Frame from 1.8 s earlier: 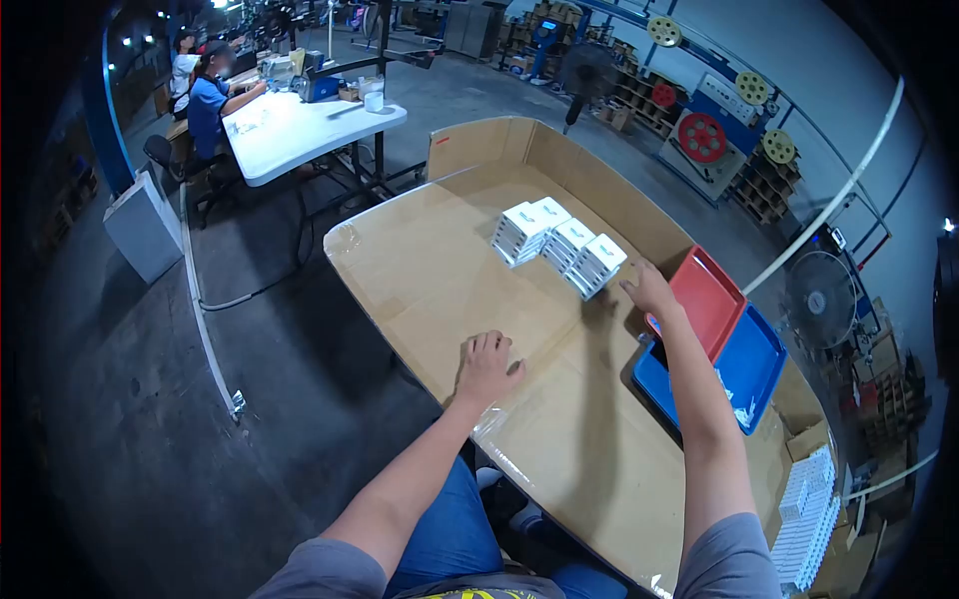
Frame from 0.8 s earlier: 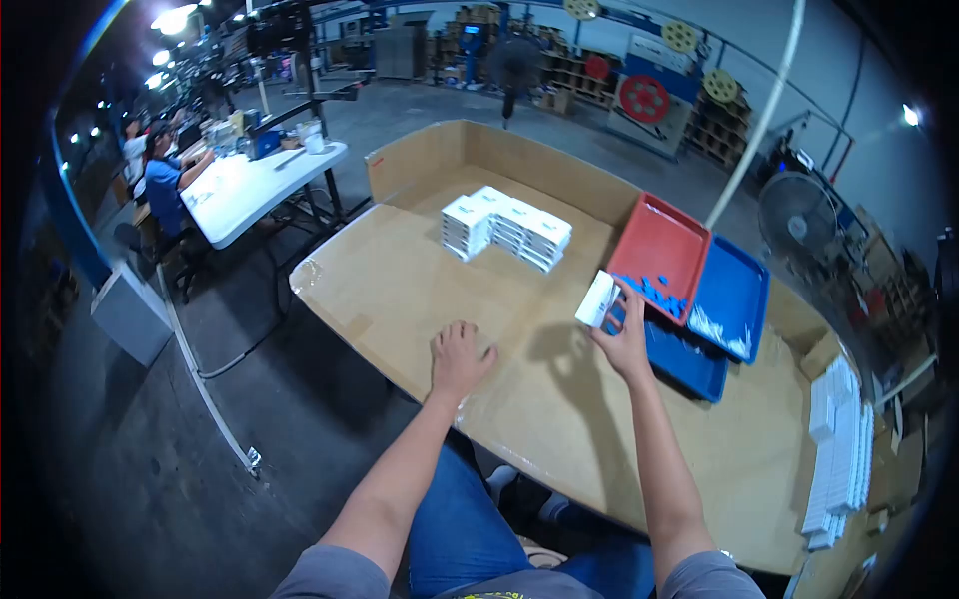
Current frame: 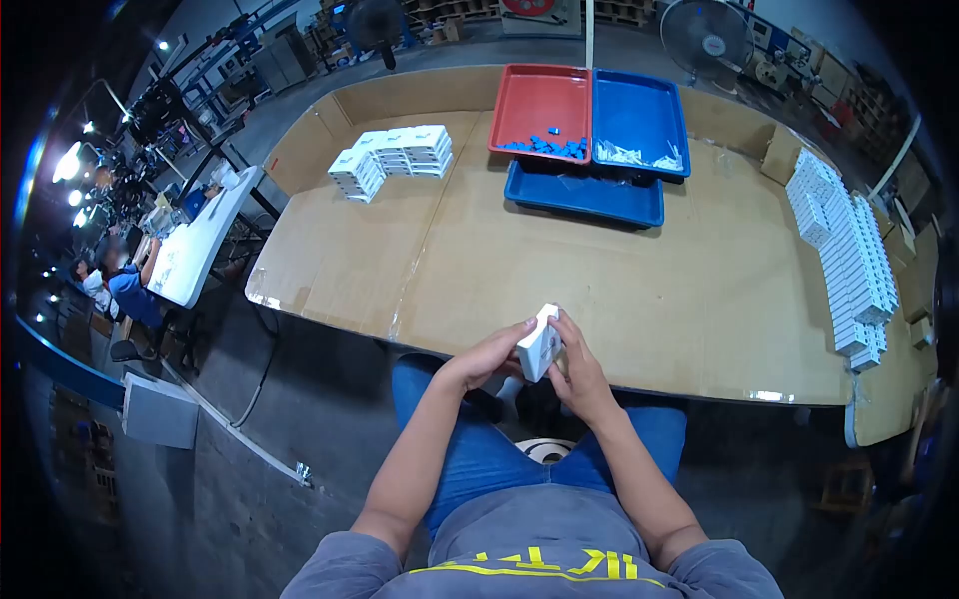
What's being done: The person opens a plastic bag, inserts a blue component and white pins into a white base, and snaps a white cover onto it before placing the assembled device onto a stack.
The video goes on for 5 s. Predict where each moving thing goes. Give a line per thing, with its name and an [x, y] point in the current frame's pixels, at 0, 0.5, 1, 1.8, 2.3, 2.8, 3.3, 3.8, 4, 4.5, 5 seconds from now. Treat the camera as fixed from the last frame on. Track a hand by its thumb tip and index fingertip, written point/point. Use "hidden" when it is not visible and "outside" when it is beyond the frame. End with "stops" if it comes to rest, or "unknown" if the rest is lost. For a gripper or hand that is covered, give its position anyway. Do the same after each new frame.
white plastic device casing: [539, 343] [538, 361] [554, 363] [551, 364] [547, 365] [541, 366] [539, 365] [535, 359] [531, 361] stops
left hand: [531, 316]/[542, 335] [522, 350]/[548, 349] [544, 348]/[568, 354] [543, 354]/[568, 361] [541, 355]/[564, 366] [535, 357]/[558, 364] [533, 356]/[556, 364] [528, 350]/[544, 348] [526, 350]/[523, 328] [521, 351]/[521, 324] [527, 361]/[523, 328]
right hand: [553, 362]/[552, 316] [536, 391]/[541, 335] [544, 390]/[557, 335] [558, 391]/[555, 340] [557, 390]/[551, 342] [552, 389]/[545, 344] [556, 387]/[543, 344] [575, 355]/[549, 327] [544, 365]/[541, 340] [531, 379]/[535, 347] [537, 382]/[540, 343]

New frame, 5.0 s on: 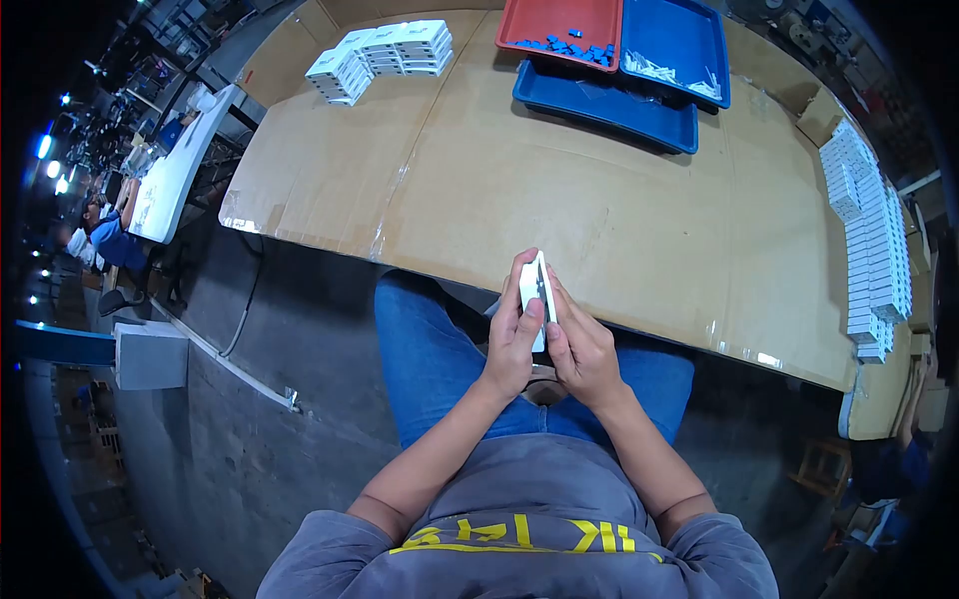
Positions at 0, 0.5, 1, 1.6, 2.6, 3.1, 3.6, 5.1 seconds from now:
white plastic device casing: [538, 297] [547, 295] [533, 315] [528, 327] [555, 331] [564, 305] [532, 298] [526, 302]
left hand: [537, 299]/[532, 255] [564, 330]/[531, 251] [548, 340]/[523, 271] [515, 351]/[521, 282] [527, 294]/[572, 297] [569, 321]/[544, 268] [536, 299]/[536, 274] [518, 290]/[541, 302]
right hand: [546, 325]/[553, 278] [561, 302]/[552, 274] [537, 323]/[537, 286] [539, 335]/[534, 293] [539, 377]/[552, 305] [609, 307]/[568, 268] [548, 339]/[550, 291] [551, 329]/[545, 300]

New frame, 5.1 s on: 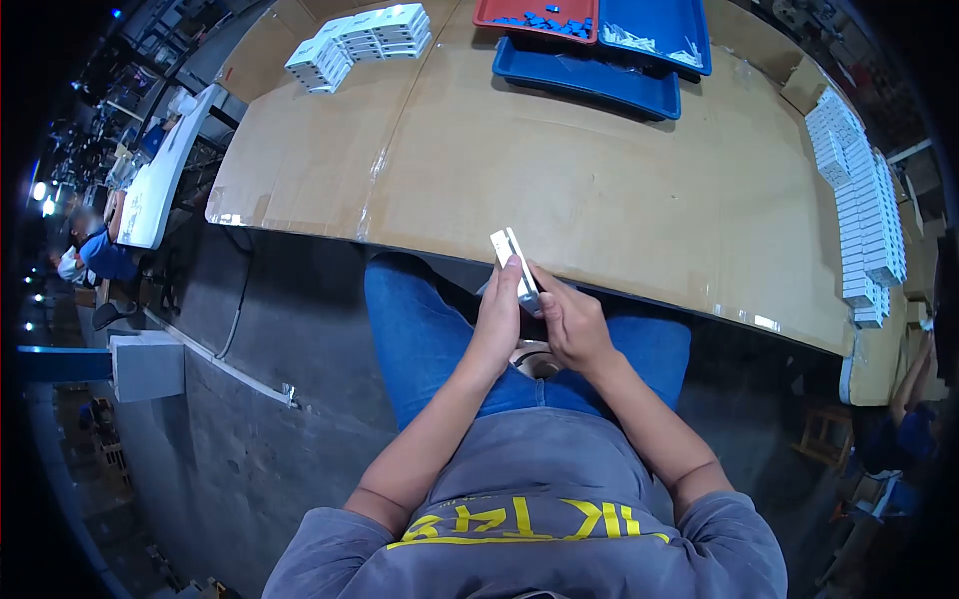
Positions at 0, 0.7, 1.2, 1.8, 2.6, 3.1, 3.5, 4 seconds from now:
white plastic device casing: [515, 268] [545, 264] [523, 262] [527, 271] [534, 276] [524, 296] [525, 302] [516, 275]
left hand: [507, 257]/[531, 268] [555, 307]/[522, 220] [495, 274]/[509, 213] [508, 301]/[518, 227] [552, 307]/[510, 222] [519, 321]/[519, 251] [505, 327]/[517, 252] [474, 257]/[508, 229]
right hand: [542, 294]/[535, 265] [555, 263]/[548, 248] [522, 306]/[539, 251] [536, 316]/[544, 264] [544, 276]/[534, 260] [531, 299]/[532, 262] [536, 300]/[528, 265] [523, 319]/[541, 246]

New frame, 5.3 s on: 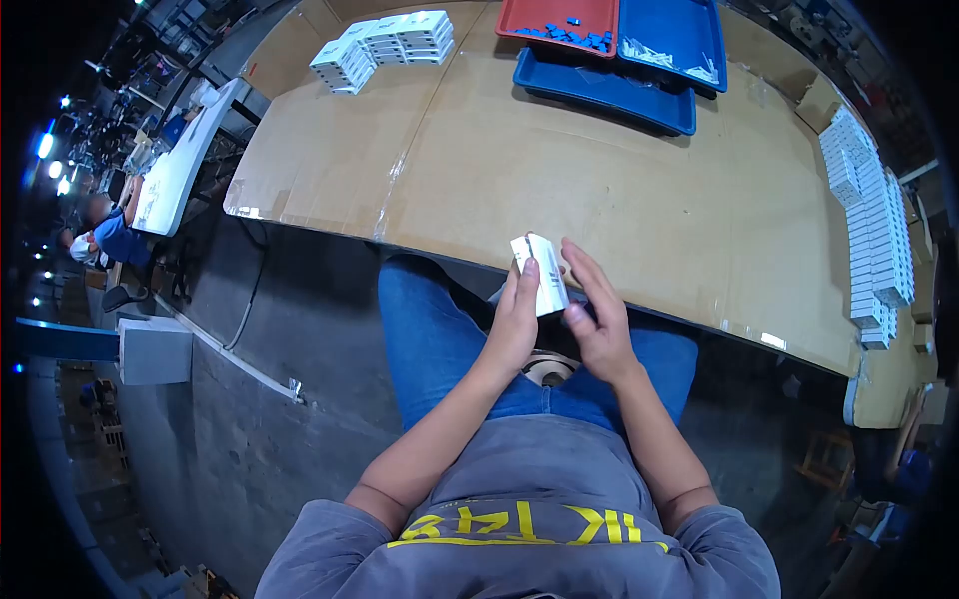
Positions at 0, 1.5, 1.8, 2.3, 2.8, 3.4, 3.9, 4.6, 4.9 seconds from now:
white plastic device casing: [541, 274] [537, 278] [562, 275] [539, 267] [536, 270] [538, 275] [541, 288] [532, 303] [530, 291]
left hand: [528, 261]/[540, 244] [522, 244]/[555, 270] [568, 313]/[533, 217] [524, 272]/[526, 217] [514, 288]/[525, 223] [540, 309]/[519, 226] [568, 313]/[538, 244] [515, 326]/[525, 257] [523, 324]/[512, 241]
right hand: [568, 303]/[566, 253] [573, 284]/[561, 270] [588, 268]/[575, 257] [542, 307]/[554, 261] [541, 312]/[550, 268] [568, 275]/[551, 253] [545, 290]/[546, 263] [539, 306]/[537, 267] [545, 291]/[536, 259]

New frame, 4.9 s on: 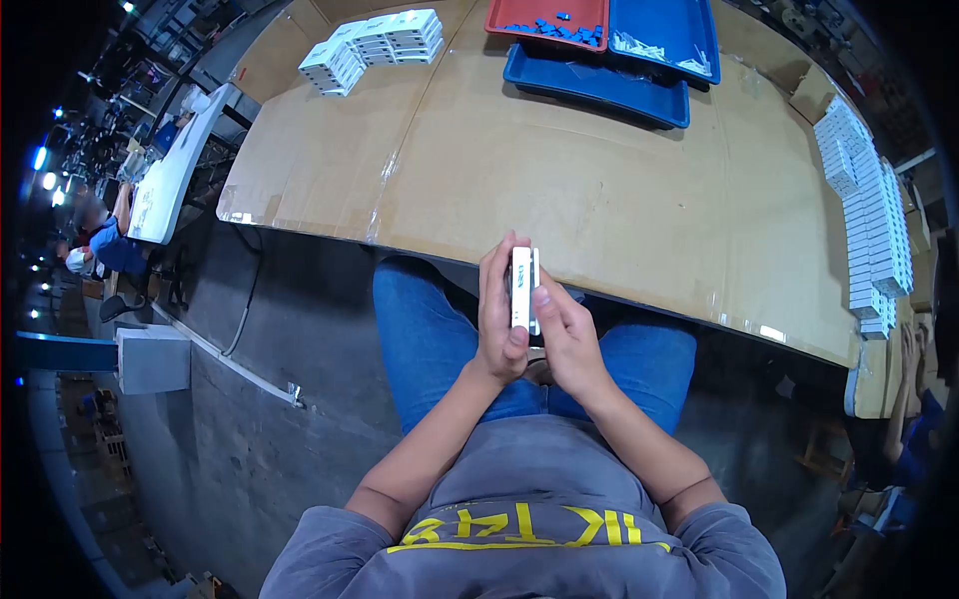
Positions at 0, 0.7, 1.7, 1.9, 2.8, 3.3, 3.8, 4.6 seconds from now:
white plastic device casing: [524, 291] [540, 302] [527, 273] [527, 274] [519, 274] [530, 272] [522, 266] [517, 275]
left hand: [517, 324]/[505, 240] [515, 268]/[557, 270] [520, 269]/[537, 257] [526, 270]/[535, 257] [516, 272]/[533, 264] [546, 317]/[514, 227] [495, 261]/[510, 221] [503, 283]/[505, 220]
right hand: [540, 290]/[530, 258] [521, 343]/[538, 266] [545, 314]/[544, 268] [545, 311]/[546, 269] [541, 310]/[538, 271] [549, 286]/[542, 265] [527, 303]/[535, 262] [545, 289]/[537, 261]

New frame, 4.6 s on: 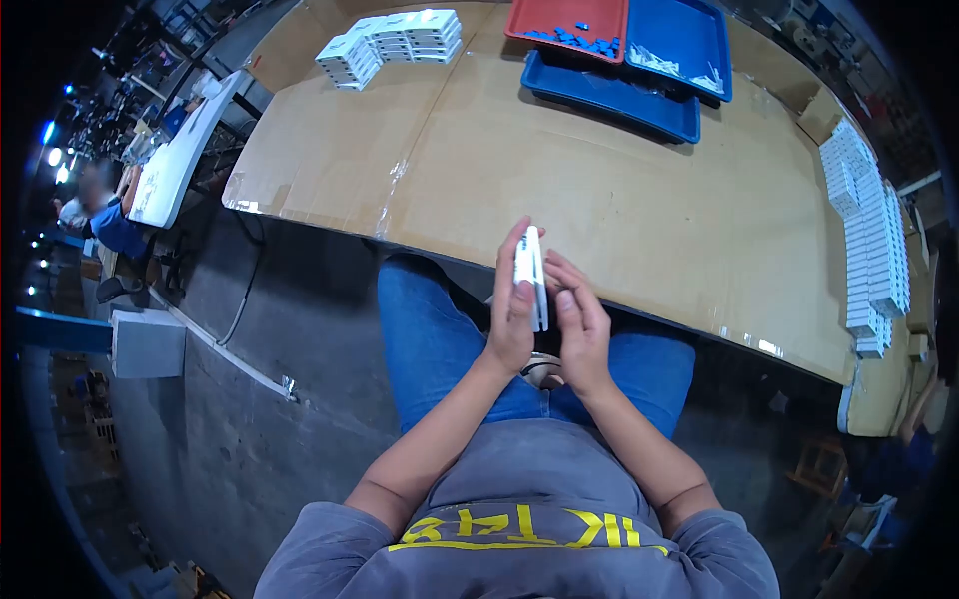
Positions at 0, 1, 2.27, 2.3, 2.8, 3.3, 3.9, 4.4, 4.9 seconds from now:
white plastic device casing: [530, 277] [542, 301] [554, 310] [554, 311] [566, 288] [541, 279] [550, 285] [546, 285] [569, 275]
left hand: [519, 284]/[520, 223] [543, 322]/[533, 260] [531, 271]/[572, 282] [532, 271]/[572, 282] [571, 299]/[566, 264] [534, 272]/[550, 266] [547, 279]/[569, 283] [528, 252]/[568, 281] [574, 321]/[554, 233]
right hand: [556, 293]/[549, 265] [554, 304]/[545, 278] [540, 346]/[555, 281] [541, 346]/[556, 281] [607, 284]/[570, 253] [553, 315]/[555, 273] [565, 317]/[569, 280] [577, 294]/[567, 279] [592, 281]/[580, 269]

